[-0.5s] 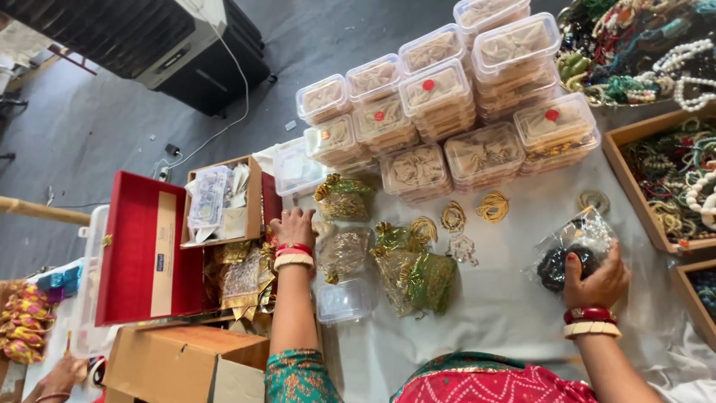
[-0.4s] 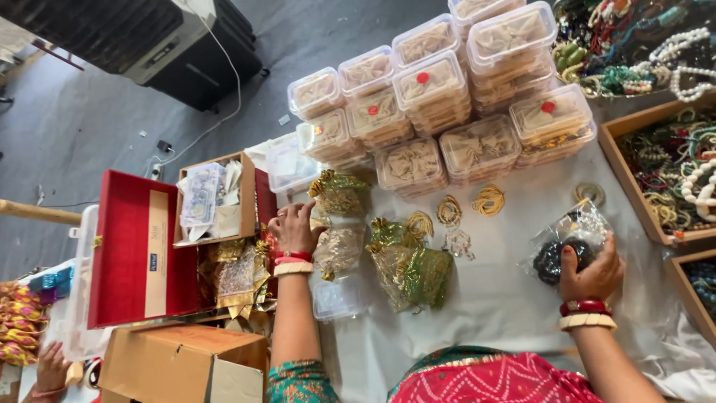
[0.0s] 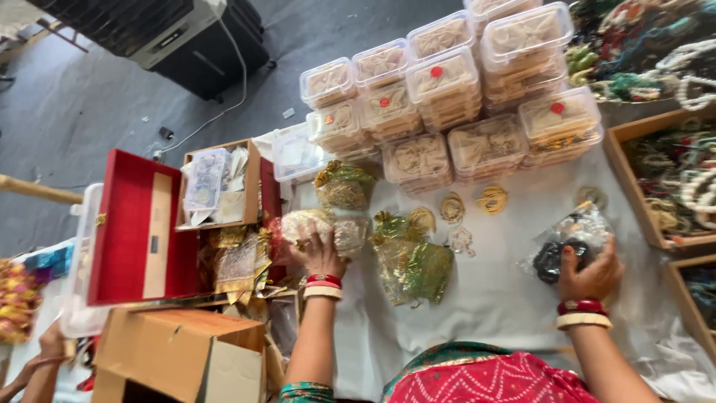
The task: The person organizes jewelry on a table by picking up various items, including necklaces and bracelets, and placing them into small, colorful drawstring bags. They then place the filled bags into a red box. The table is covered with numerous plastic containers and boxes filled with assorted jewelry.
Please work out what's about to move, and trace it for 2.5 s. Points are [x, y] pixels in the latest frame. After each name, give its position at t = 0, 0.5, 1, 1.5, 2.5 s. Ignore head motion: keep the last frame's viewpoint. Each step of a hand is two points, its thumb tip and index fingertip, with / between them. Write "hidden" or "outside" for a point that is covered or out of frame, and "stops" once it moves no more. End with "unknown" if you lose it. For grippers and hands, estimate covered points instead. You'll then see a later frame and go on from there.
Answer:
red net pouch of cream pearls: [300, 227] [291, 231] [280, 236] stops
beige and gold drawstring pouch: [347, 235] [333, 246] [315, 261] stops
green and gold drawstring pouch: [396, 262] [396, 262] [396, 262] [383, 267] [335, 213]
left hand: [347, 257]/[330, 223] [349, 163]/[335, 143] [320, 226]/[310, 218] [379, 256]/[366, 243] [382, 242]/[357, 230]
right hand: [564, 247]/[611, 238] [554, 234]/[602, 221] [542, 251]/[584, 237] [546, 250]/[588, 239] [554, 250]/[597, 238]

